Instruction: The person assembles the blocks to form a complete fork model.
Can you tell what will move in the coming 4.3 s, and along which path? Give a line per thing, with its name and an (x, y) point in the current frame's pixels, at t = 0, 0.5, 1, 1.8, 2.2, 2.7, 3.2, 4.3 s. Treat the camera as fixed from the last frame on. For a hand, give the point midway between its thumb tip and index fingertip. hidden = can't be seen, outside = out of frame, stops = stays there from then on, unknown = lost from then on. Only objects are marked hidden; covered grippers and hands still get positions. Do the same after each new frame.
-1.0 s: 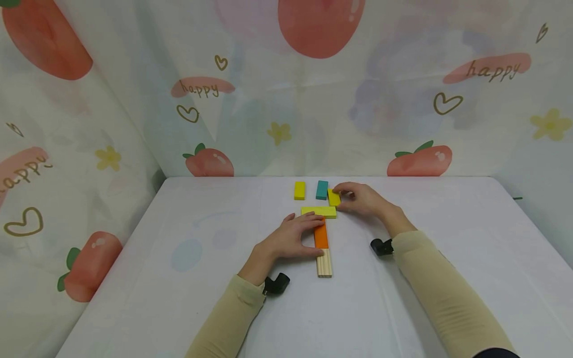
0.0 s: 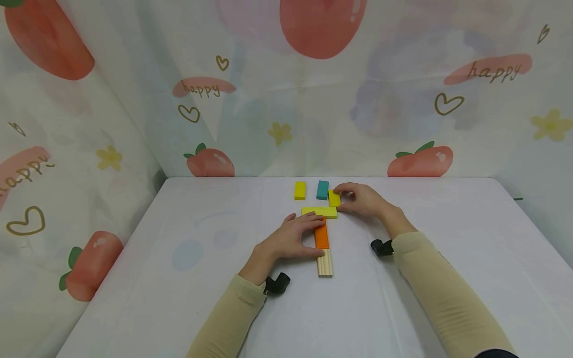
right hand: (345, 200) (345, 200) (346, 200) (344, 190) (337, 187) (331, 188) (331, 190) (328, 192)

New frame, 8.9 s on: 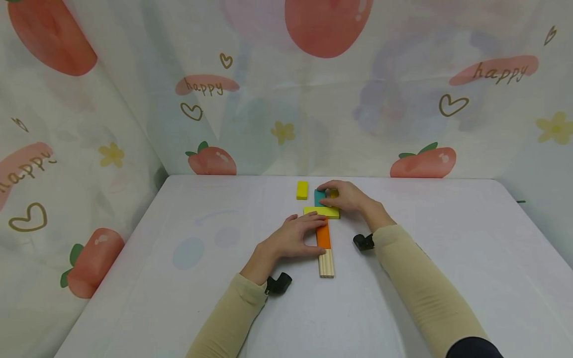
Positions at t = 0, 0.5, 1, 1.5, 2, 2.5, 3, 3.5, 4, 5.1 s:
right hand: (329, 195) (329, 198) (332, 196) (335, 196) (334, 201) (332, 207) (331, 209) (330, 212) stops

